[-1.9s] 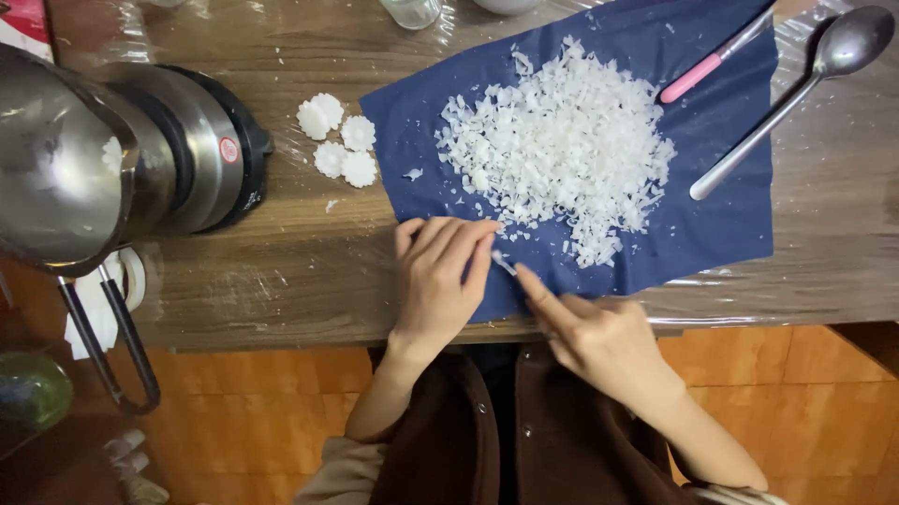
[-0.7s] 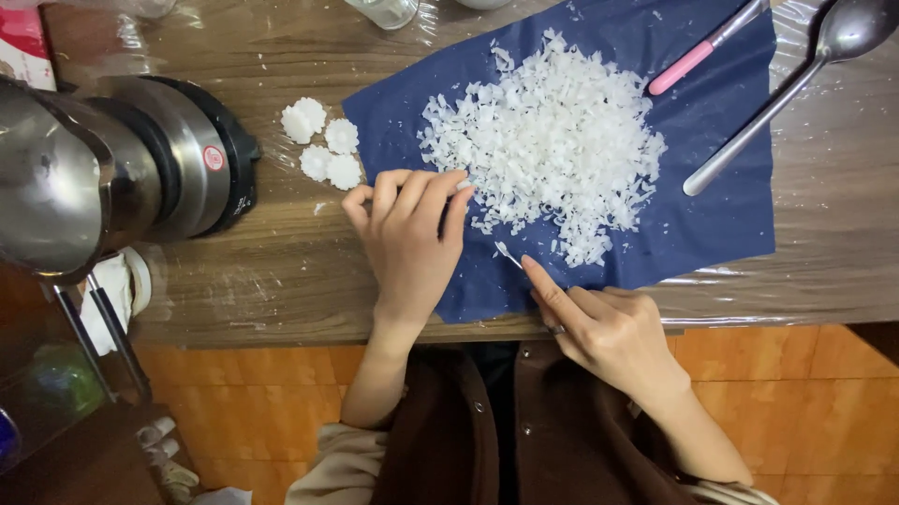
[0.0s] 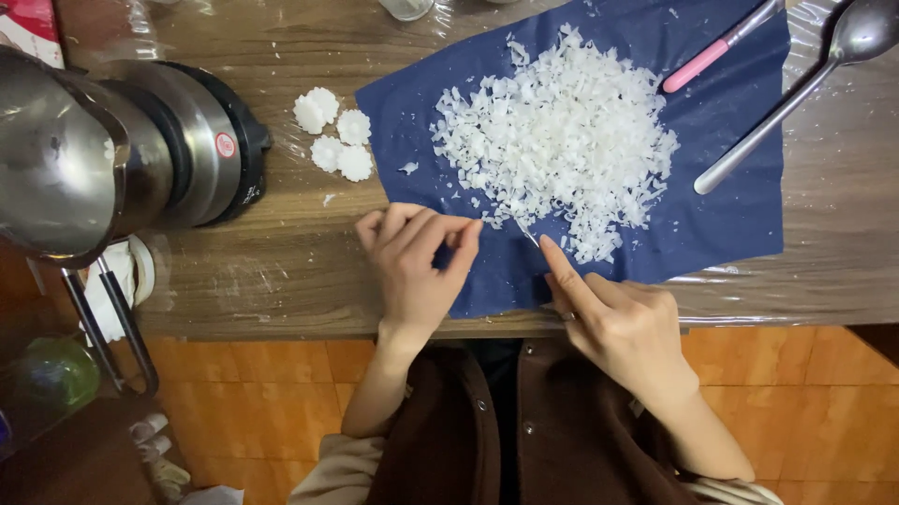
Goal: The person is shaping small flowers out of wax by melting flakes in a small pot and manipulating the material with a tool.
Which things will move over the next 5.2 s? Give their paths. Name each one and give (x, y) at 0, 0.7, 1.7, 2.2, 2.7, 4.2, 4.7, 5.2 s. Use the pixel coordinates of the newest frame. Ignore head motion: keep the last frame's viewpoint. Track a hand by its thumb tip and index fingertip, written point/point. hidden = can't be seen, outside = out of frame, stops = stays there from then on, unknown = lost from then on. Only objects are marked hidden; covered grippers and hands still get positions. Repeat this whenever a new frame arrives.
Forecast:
thin metal sculpting tool: (535, 241) (541, 274) (640, 280) (632, 289) (650, 300) (627, 294) (623, 295) (616, 294)
left hand: (477, 221)/(474, 233) (516, 228)/(525, 235) (630, 240)/(609, 101) (641, 196)/(659, 96) (559, 163)/(586, 140) (612, 144)/(574, 143) (595, 222)/(584, 104) (589, 201)/(584, 114)
right hand: (565, 280)/(537, 247) (563, 297)/(547, 276) (642, 298)/(641, 281) (635, 305)/(635, 290) (652, 312)/(651, 296) (630, 303)/(627, 287) (626, 304)/(624, 289) (623, 305)/(620, 288)

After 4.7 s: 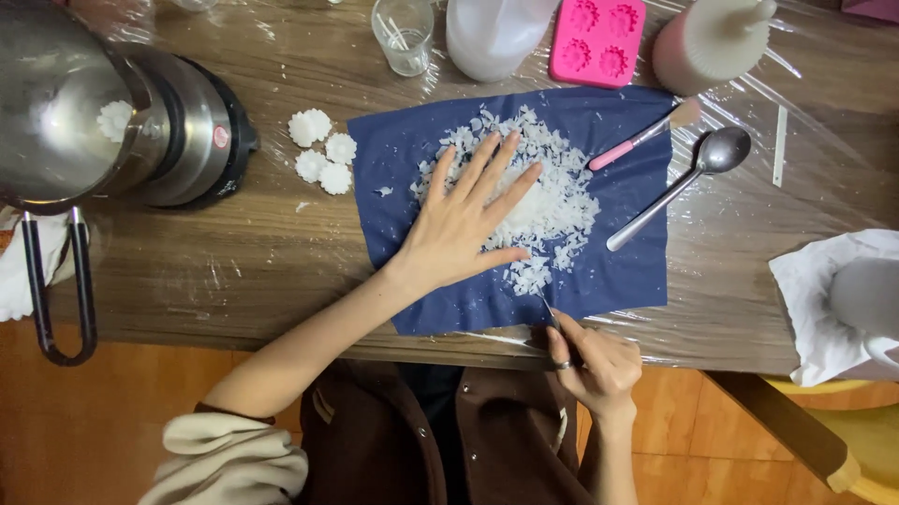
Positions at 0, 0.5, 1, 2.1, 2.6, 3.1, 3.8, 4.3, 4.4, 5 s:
thin metal sculpting tool: (555, 320) (549, 318) (552, 293) (737, 328) (505, 371) (506, 410) (519, 334) (438, 346) (438, 357) (601, 279)
left hand: (536, 259)/(538, 163) (534, 240)/(538, 168) (488, 204)/(483, 196) (446, 215)/(408, 256) (468, 286)/(479, 303) (359, 241)/(377, 240) (433, 328)/(420, 361) (356, 275)/(386, 284) (376, 289)/(400, 295) (368, 266)/(349, 244)
right hand: (557, 327)/(556, 315) (554, 328)/(552, 314) (549, 312)/(559, 277) (739, 301)/(737, 279) (481, 363)/(467, 350) (505, 448)/(491, 445) (569, 323)/(556, 320) (455, 381)/(440, 361) (443, 382)/(421, 362) (609, 282)/(598, 277)

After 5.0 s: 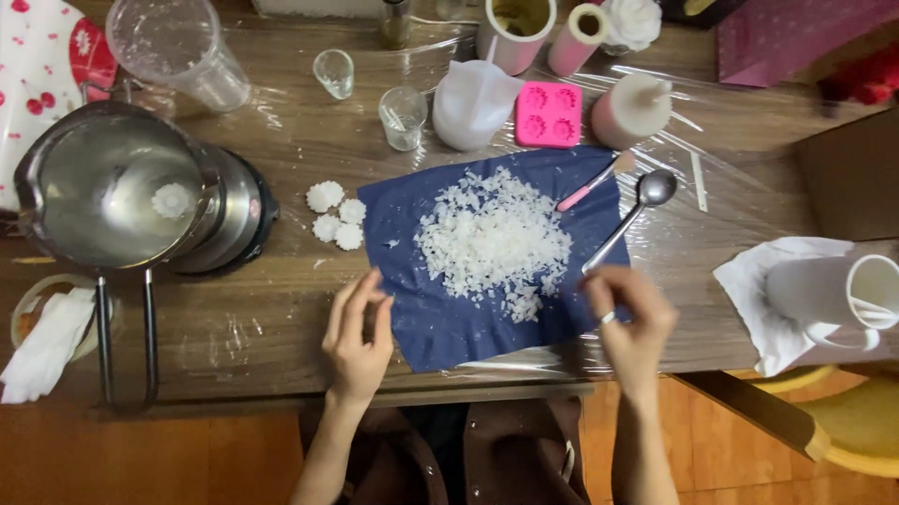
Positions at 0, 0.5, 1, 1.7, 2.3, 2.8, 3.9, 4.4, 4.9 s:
thin metal sculpting tool: (587, 281) (710, 211) (663, 214) stops
small steel melting pot with black handle: (112, 188) (112, 188) (112, 188) (112, 188) (112, 188) (112, 188) (112, 188) (206, 200) (365, 259)
left hand: (387, 297)/(374, 276) (405, 294)/(406, 292) (401, 295)/(405, 285) (472, 333)/(520, 252) (475, 320)/(439, 235) (331, 264)/(324, 258) (89, 339)/(222, 301) (279, 391)/(303, 343) (420, 401)/(432, 405)
right hand: (594, 282)/(584, 280) (708, 208)/(708, 212) (670, 217)/(689, 202) (515, 425)/(471, 269) (460, 304)/(396, 278) (401, 239)/(396, 236) (563, 252)/(570, 242) (682, 240)/(681, 235) (458, 326)/(418, 309)

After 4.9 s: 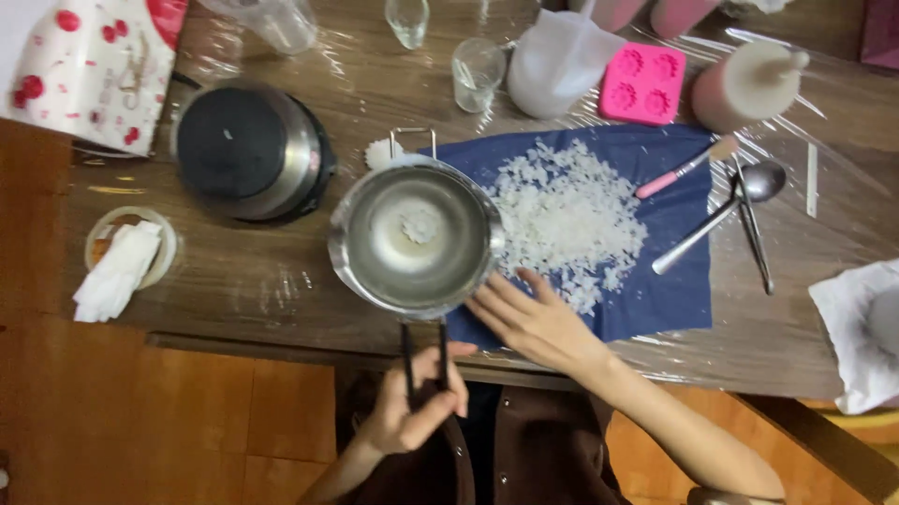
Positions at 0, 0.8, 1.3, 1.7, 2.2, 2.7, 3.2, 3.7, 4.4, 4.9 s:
thin metal sculpting tool: (750, 222) (750, 222) (753, 219) (669, 236) (529, 265) stops
small steel melting pot with black handle: (416, 236) (460, 255) (466, 257) (466, 257) (466, 257) (466, 257) (475, 261) stops
left hand: (457, 392)/(468, 397) (497, 406)/(514, 368) (442, 383)/(454, 382) (406, 310)/(408, 294) (439, 245)/(459, 244) (450, 244)/(452, 259) (460, 253)/(459, 252) (465, 263)/(468, 251) stops
right hand: (502, 315)/(463, 292) (746, 219)/(746, 188) (761, 237)/(768, 237) (814, 287)/(792, 303) (575, 260)/(572, 295) (602, 258)/(578, 294) (584, 257)/(589, 297) (551, 256)/(583, 283) stops

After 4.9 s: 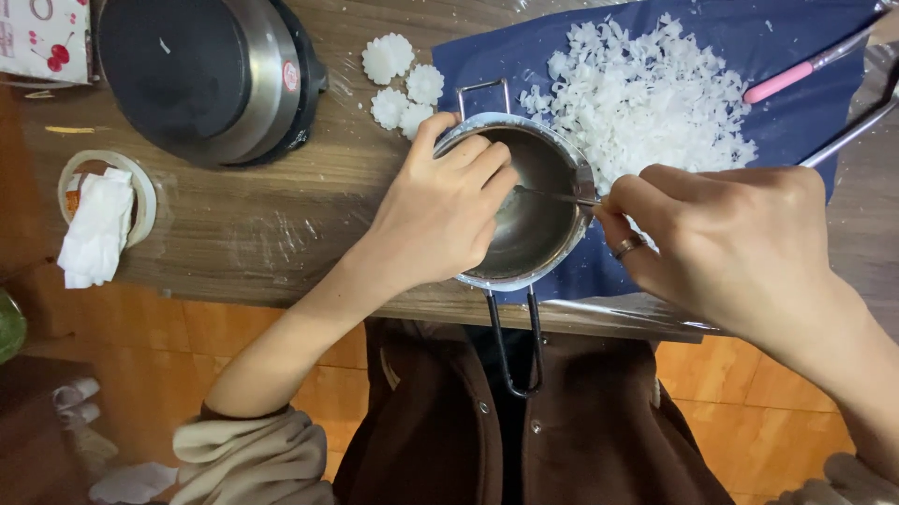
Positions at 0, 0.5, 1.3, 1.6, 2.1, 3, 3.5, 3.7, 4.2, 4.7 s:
thin metal sculpting tool: (576, 199) (575, 198) (587, 223) (591, 239) (758, 222) (780, 312) (688, 340) (667, 381) (631, 321) (895, 221)
small steel melting pot with black handle: (511, 201) (511, 202) (509, 206) (509, 206) (496, 196) (489, 247) stops
left hand: (492, 199)/(496, 188) (488, 205)/(493, 188) (490, 203)/(514, 187) (453, 196)/(447, 202) (437, 186)/(424, 155) (418, 228)/(403, 193) (432, 249)/(444, 254) (492, 302)/(484, 251) (491, 309)/(513, 287) (408, 282)/(431, 268)
right hand: (618, 187)/(655, 226) (636, 186)/(637, 222) (624, 217)/(642, 267) (611, 244)/(668, 298) (793, 244)/(775, 245) (779, 332)/(776, 342) (678, 355)/(640, 341) (666, 431)/(608, 391) (690, 354)/(676, 320) outside/(895, 268)

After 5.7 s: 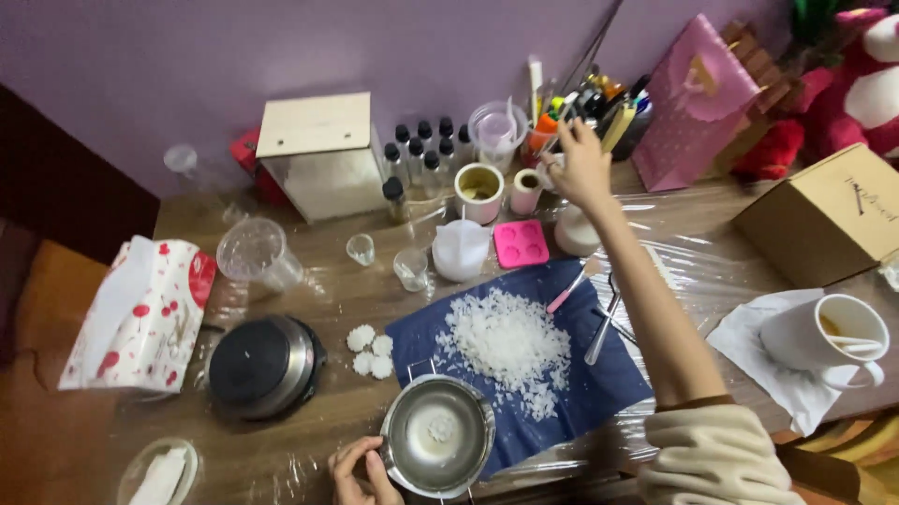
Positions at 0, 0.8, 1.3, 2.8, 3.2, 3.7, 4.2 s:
small steel melting pot with black handle: (437, 435) (434, 433) (430, 422) (432, 417) (437, 416) (435, 418) (446, 412)
left hand: (369, 452)/(370, 442) (373, 447)/(378, 440) (397, 463)/(385, 418) (383, 430)/(371, 391) (390, 430)/(375, 392) (392, 435)/(372, 396) (417, 440)/(395, 384)
right hand: (544, 158)/(560, 122) (613, 153)/(607, 123) (460, 398)/(463, 411) (443, 417)/(441, 424) (454, 413)/(449, 415) (463, 408)/(462, 414) (485, 396)/(480, 401)

